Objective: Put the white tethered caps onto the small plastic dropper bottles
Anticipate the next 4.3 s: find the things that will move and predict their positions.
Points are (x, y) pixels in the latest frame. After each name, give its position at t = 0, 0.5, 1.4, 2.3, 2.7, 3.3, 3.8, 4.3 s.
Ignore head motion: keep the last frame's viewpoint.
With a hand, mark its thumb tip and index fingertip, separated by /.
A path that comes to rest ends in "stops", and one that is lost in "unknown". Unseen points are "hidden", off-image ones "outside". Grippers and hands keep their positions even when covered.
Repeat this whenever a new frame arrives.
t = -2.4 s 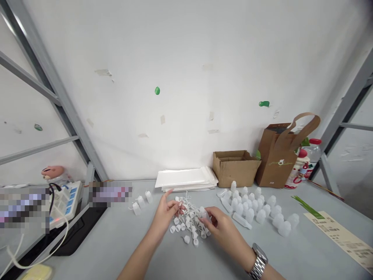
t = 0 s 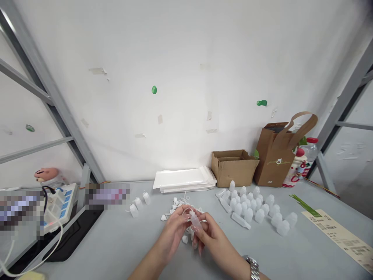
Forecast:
right hand: (194, 224)/(195, 227) (196, 225)/(198, 224) (195, 225)/(198, 225) (194, 225)/(193, 230) (194, 222)/(196, 229) (196, 220)/(199, 230) (197, 222)/(200, 233) (200, 219)/(195, 232)

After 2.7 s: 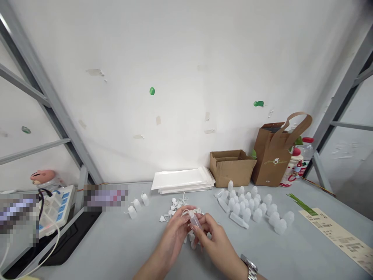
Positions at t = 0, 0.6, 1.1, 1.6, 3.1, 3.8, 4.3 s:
left hand: (190, 217)/(195, 212) (189, 215)/(193, 213) (191, 217)/(191, 216) (186, 212)/(192, 213) (187, 208)/(198, 210) stops
right hand: (193, 223)/(194, 229) (194, 221)/(198, 230) (195, 223)/(199, 233) (198, 219)/(194, 233) (198, 222)/(190, 234) stops

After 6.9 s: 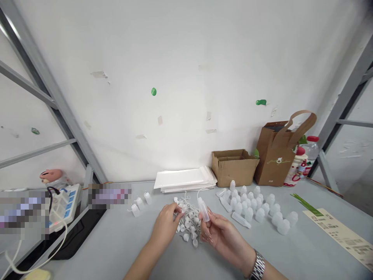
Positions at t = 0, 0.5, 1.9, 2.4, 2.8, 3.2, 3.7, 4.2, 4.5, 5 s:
small translucent dropper bottle: (203, 209) (202, 211) (195, 223) (194, 225) (195, 226) (196, 226) (199, 224) (202, 221) (199, 221) (198, 219)
thin white cap tether: (199, 191) (198, 192) (182, 210) (182, 212) (184, 211) (185, 213) (190, 212) (191, 212) (188, 211) (187, 210)
white nozzle cap: hidden (179, 210) (190, 212) (189, 212) (191, 217) (192, 217) (193, 216) (195, 215) (193, 215) (192, 214)
left hand: (181, 213)/(182, 215) (181, 211)/(184, 207) (189, 208)/(192, 203) (190, 209)/(194, 206) (192, 212)/(193, 213) (191, 214)/(191, 213) (192, 212)/(193, 212) (193, 213)/(193, 211) (191, 210)/(191, 210) (190, 209)/(191, 208)
right hand: (207, 211)/(202, 220) (206, 212)/(199, 221) (190, 233)/(196, 232) (189, 236)/(195, 234) (191, 235)/(197, 233) (191, 231)/(199, 233) (201, 215)/(196, 230) (201, 213)/(197, 232) (197, 220)/(198, 225) (198, 219)/(198, 226)

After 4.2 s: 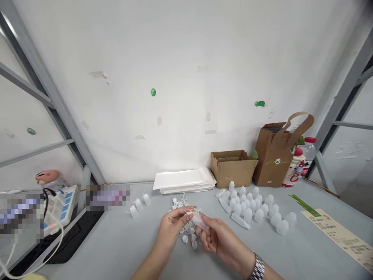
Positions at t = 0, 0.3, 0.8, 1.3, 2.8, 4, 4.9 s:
small translucent dropper bottle: (201, 222) (198, 222) (197, 221) (197, 217) (197, 224) (203, 214) (200, 219)
thin white cap tether: (190, 213) (187, 212) (186, 211) (186, 210) (184, 217) (184, 205) (182, 213)
left hand: (192, 214)/(192, 213) (191, 211)/(190, 211) (189, 210)/(190, 210) (194, 219)/(193, 207) (191, 214)/(193, 217) (183, 205)/(185, 206) (183, 206)/(188, 202)
right hand: (200, 214)/(197, 234) (197, 222)/(197, 227) (198, 220)/(197, 228) (202, 214)/(196, 230) (194, 225)/(197, 230) (202, 215)/(201, 219) (200, 220)/(199, 223)

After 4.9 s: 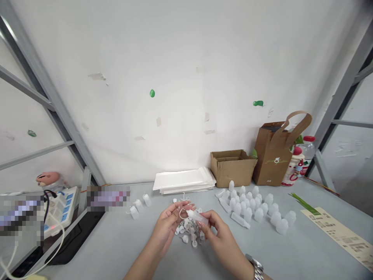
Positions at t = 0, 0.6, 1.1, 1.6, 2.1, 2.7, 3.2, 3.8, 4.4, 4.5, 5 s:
small translucent dropper bottle: (200, 219) (201, 219) (201, 220) (200, 219) (195, 217) (120, 227) (126, 221) stops
thin white cap tether: (182, 213) (183, 215) (185, 216) (183, 214) (186, 208) (120, 217) (125, 212) stops
white nozzle cap: (190, 213) (191, 215) (191, 216) (190, 214) (190, 211) (119, 223) (125, 217) stops
small translucent dropper bottle: (240, 220) (240, 220) (240, 220) (240, 220) (240, 220) (240, 220) (238, 221) (237, 222) (215, 209) (213, 206) (204, 212)
thin white cap tether: hidden hidden hidden hidden hidden hidden hidden hidden (184, 217) (183, 212) (185, 204)
left hand: (183, 206)/(188, 201) (185, 207)/(189, 204) (187, 209)/(191, 207) (184, 206)/(188, 200) (194, 217)/(193, 203) (125, 224)/(122, 223) (129, 221)/(114, 213) (172, 240)/(178, 233) (183, 229)/(188, 230) (185, 223)/(188, 224) (187, 205)/(186, 204)
right hand: (200, 220)/(198, 222) (201, 221)/(200, 222) (201, 222)/(200, 222) (200, 220)/(199, 223) (199, 217)/(197, 231) (200, 218)/(193, 218) (216, 219)/(212, 215) (245, 222)/(239, 226) (215, 213)/(213, 209) (211, 209)/(210, 208) (206, 209)/(205, 213)

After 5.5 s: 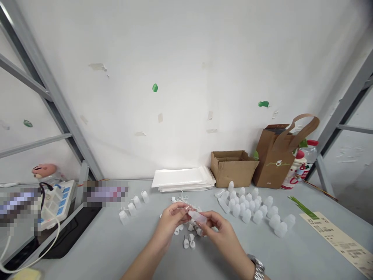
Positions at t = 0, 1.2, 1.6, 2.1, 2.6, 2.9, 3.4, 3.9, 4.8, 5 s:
small translucent dropper bottle: (198, 217) (200, 221) (200, 223) (200, 225) (200, 224) (200, 222) (198, 223) (198, 223) (208, 210) (204, 213)
thin white cap tether: (186, 205) (195, 203) (193, 204) (196, 211) (198, 206) (198, 204) (191, 204) (191, 201) (202, 194) (198, 196)
left hand: (190, 206)/(190, 208) (194, 212)/(195, 203) (195, 216)/(196, 207) (196, 219)/(205, 214) (193, 219)/(204, 209) (191, 217)/(202, 208) (192, 217)/(203, 208) (195, 220)/(204, 211) (198, 249)/(197, 238) (198, 241)/(200, 238)
right hand: (198, 220)/(197, 219) (197, 226)/(201, 230) (197, 226)/(203, 232) (197, 230)/(200, 235) (194, 228)/(202, 235) (194, 227)/(202, 233) (193, 229)/(203, 235) (195, 231)/(196, 232) (205, 215)/(209, 224) (201, 219)/(206, 227)

